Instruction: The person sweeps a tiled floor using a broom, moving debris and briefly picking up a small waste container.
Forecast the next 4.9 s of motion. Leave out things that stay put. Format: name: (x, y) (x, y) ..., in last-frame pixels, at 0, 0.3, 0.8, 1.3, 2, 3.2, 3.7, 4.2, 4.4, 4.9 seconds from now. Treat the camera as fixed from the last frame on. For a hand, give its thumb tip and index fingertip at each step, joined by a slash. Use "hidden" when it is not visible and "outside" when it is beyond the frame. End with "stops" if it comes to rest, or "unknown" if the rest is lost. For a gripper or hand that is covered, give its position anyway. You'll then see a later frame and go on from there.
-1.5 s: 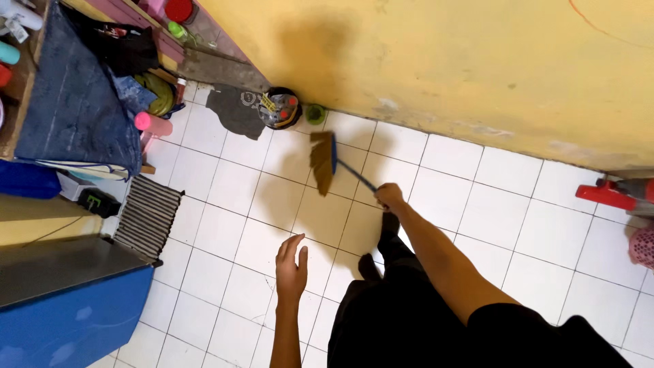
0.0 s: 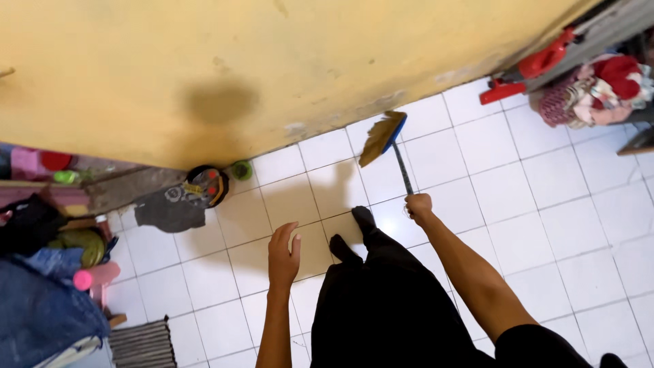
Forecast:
blue-handled broom with brown bristles: (393, 146) (363, 159) (329, 181) (444, 117) (567, 136) (533, 149) (613, 157) (582, 98) (586, 83) (652, 149)
left hand: (298, 235)/(297, 224) (308, 236)/(308, 225) (329, 224)/(329, 214) (381, 185)/(379, 175) (445, 153)/(443, 145) (497, 99)/(501, 91) (505, 69)/(511, 63) (535, 67)/(542, 62) (557, 70)/(564, 65) (633, 95)/(638, 88)
right hand: (404, 198)/(405, 201) (393, 229)/(390, 229) (381, 217)/(382, 220) (463, 155)/(464, 159) (545, 178)/(545, 180) (542, 206)/(538, 207) (580, 192)/(577, 194) (551, 173)/(552, 173) (562, 157)/(561, 158) (624, 191)/(619, 192)

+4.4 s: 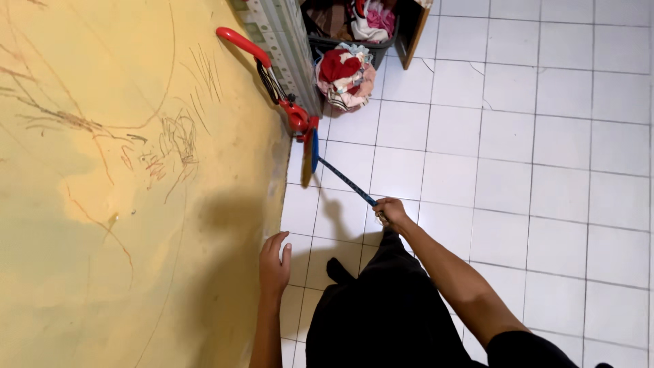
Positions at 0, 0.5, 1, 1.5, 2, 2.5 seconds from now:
blue-handled broom with brown bristles: (321, 160) (402, 125) (443, 86) (398, 112) (446, 94) (446, 57)
left hand: (287, 244)/(287, 233) (336, 201)/(333, 191) (366, 174)/(364, 166) (379, 146)/(378, 138) (373, 114)/(373, 105) (370, 80)/(371, 72)
right hand: (374, 207)/(375, 203) (427, 162)/(427, 165) (455, 157)/(457, 159) (450, 156)/(450, 161) (461, 137)/(461, 143) (445, 109)/(453, 109)

